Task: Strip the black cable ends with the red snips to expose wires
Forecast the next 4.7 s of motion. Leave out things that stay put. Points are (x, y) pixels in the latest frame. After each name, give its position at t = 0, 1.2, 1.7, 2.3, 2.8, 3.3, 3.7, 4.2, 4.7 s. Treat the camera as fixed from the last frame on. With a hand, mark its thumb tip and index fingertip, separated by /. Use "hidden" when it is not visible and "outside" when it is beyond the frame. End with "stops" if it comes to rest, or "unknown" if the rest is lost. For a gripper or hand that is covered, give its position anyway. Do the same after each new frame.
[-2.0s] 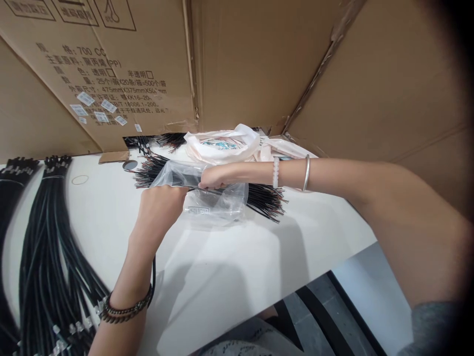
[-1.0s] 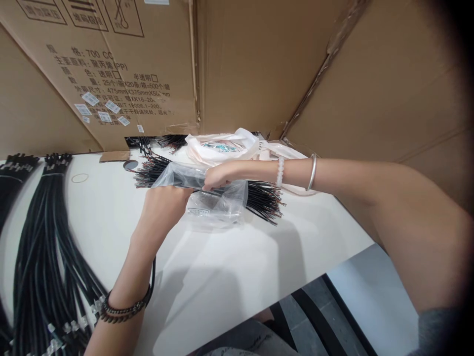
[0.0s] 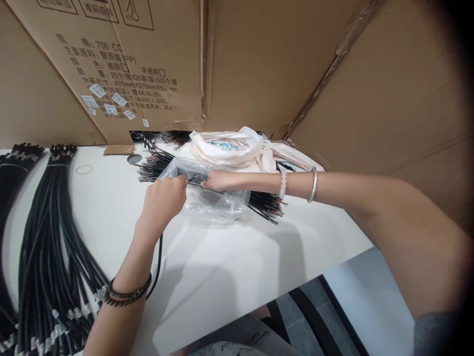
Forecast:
black cable with stripped ends: (160, 252) (164, 246) (166, 244) (159, 249) (154, 283) (117, 353) (158, 336) (149, 355) outside
red snips: hidden (202, 188) (203, 187) (203, 196) (216, 219) (247, 215) (255, 250) (199, 260) (246, 241)
clear plastic bag with scraps: (209, 196) (209, 199) (209, 200) (211, 197) (208, 194) (219, 247) (216, 225) (211, 213) (209, 245)
left hand: (183, 181)/(181, 185) (184, 183)/(190, 191) (187, 186)/(192, 195) (177, 185)/(182, 194) (182, 226)/(178, 208) (184, 227)/(174, 224) (179, 234)/(176, 231) (180, 250)/(172, 243) (183, 310)/(167, 286)
right hand: (203, 187)/(210, 188) (197, 196)/(202, 195) (197, 194)/(202, 189) (201, 204)/(209, 199) (217, 227)/(221, 219) (241, 217)/(251, 223) (243, 255)/(237, 243) (197, 267)/(197, 250) (246, 247)/(237, 233)

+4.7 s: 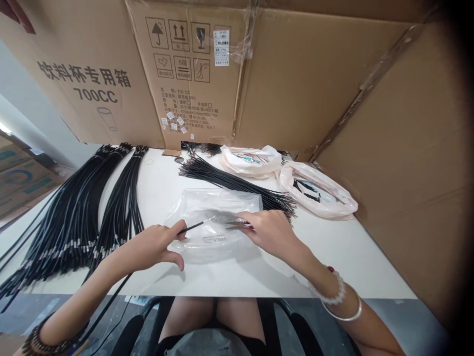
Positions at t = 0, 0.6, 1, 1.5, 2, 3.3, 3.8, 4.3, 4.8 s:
black cable with stripped ends: (122, 285) (170, 219) (189, 212) (201, 229) (200, 223) (206, 227) (208, 232) (203, 244) (208, 242)
red snips: (244, 224) (240, 210) (243, 191) (244, 195) (230, 197) (225, 203) stops
left hand: (188, 254)/(181, 237) (189, 212)/(189, 211) (208, 204)/(206, 212) (206, 211)/(208, 224) (208, 208)/(213, 213) (215, 210)/(214, 224) (213, 214)/(219, 222) (211, 223)/(214, 222) (216, 221)/(221, 221)
right hand: (243, 228)/(239, 219) (229, 216)/(238, 211) (236, 192)/(238, 194) (234, 198)/(238, 201) (220, 201)/(229, 202) (218, 210)/(226, 204) stops

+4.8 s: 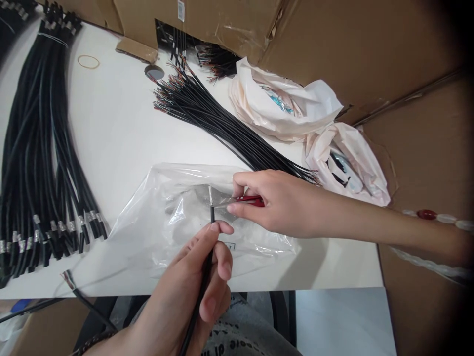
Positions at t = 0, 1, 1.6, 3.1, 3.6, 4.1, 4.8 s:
black cable with stripped ends: (202, 289) (205, 282) (211, 288) (196, 275) (179, 252) (167, 240) outside
red snips: (241, 201) (246, 198) (243, 200) (257, 196) (235, 207) (235, 203) hidden
left hand: (218, 227)/(229, 243) (220, 220)/(233, 237) (226, 223)/(227, 263) (211, 216)/(229, 239) (185, 245)/(167, 249) (157, 226)/(144, 284) (198, 314)/(199, 287)
right hand: (229, 207)/(241, 205) (237, 200)/(249, 201) (235, 206)/(245, 208) (244, 200)/(255, 199) (219, 219)/(238, 212) (208, 220)/(226, 202) unknown

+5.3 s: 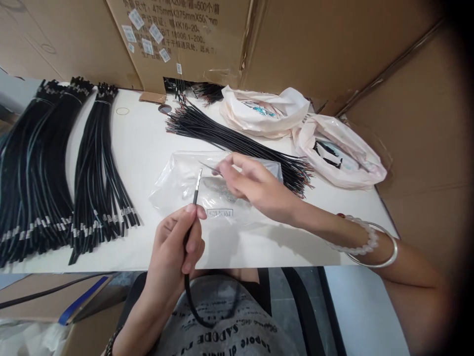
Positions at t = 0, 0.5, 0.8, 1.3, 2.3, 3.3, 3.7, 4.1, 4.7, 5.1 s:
black cable with stripped ends: (190, 300) (191, 275) (190, 272) (195, 274) (201, 273) (191, 260) (193, 261) stops
red snips: (221, 170) (228, 184) (226, 184) (227, 184) (231, 185) (225, 183) (221, 189) stops
left hand: (195, 204)/(204, 217) (200, 199)/(204, 205) (202, 196)/(208, 203) (205, 195)/(214, 206) (212, 196)/(221, 205) (195, 195)/(203, 206) (193, 198)/(196, 208) (197, 198)/(200, 212) (201, 197)/(206, 209) (200, 198)/(202, 214)
right hand: (205, 167)/(218, 179) (213, 190)/(232, 187) (210, 188)/(231, 188) (208, 191)/(231, 191) (218, 195)/(232, 190) (212, 187)/(228, 185) (207, 193)/(223, 191) (205, 198)/(227, 196) stops

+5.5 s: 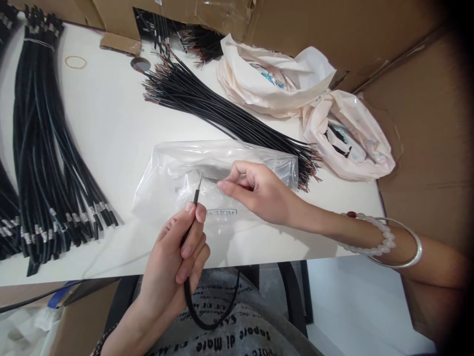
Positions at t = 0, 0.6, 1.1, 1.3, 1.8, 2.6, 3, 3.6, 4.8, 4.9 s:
black cable with stripped ends: (191, 311) (197, 297) (193, 243) (187, 240) (194, 271) (207, 286) (204, 289) (189, 281) (209, 282) (208, 282)
red snips: (226, 182) (239, 195) (241, 195) (239, 193) (241, 180) (209, 234) (219, 245) (211, 335) (212, 225) (211, 229)
left hand: (195, 204)/(201, 219) (207, 212)/(217, 224) (204, 221)/(210, 222) (199, 218)/(206, 219) (178, 224)/(194, 232) (166, 244)/(176, 271) (174, 239)/(181, 250) (156, 234)/(162, 243) (177, 228)/(192, 251) (175, 229)/(189, 250)
right hand: (209, 194)/(235, 193) (221, 201)/(245, 196) (226, 197)/(246, 200) (223, 193)/(247, 198) (215, 192)/(236, 181) (174, 271)/(165, 250) (187, 270)/(164, 248) (187, 338)/(150, 270) (210, 237)/(218, 212) (210, 236)/(217, 213)

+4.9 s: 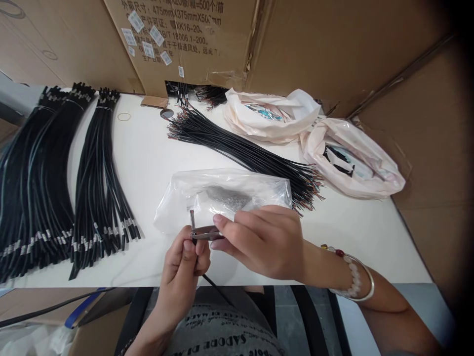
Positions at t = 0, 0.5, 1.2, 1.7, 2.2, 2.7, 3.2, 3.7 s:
black cable with stripped ends: (212, 283) (208, 283) (210, 282) (213, 279) (215, 281) (216, 282) (208, 267) (208, 272)
red snips: (213, 233) (212, 237) (237, 208) (234, 199) (232, 202) (233, 192) (244, 217) (227, 228)
left hand: (187, 236)/(197, 256) (184, 242)/(196, 259) (213, 219)/(212, 240) (212, 208)/(211, 220) (217, 211)/(213, 227) (217, 210)/(215, 224) (204, 226)/(214, 244) (204, 231)/(215, 252)
right hand: (212, 240)/(218, 222) (217, 234)/(216, 227) (223, 213)/(235, 214) (223, 203)/(231, 201) (219, 206)/(229, 206) (225, 196)/(234, 197) (231, 222)/(239, 210) (224, 228)/(229, 224)

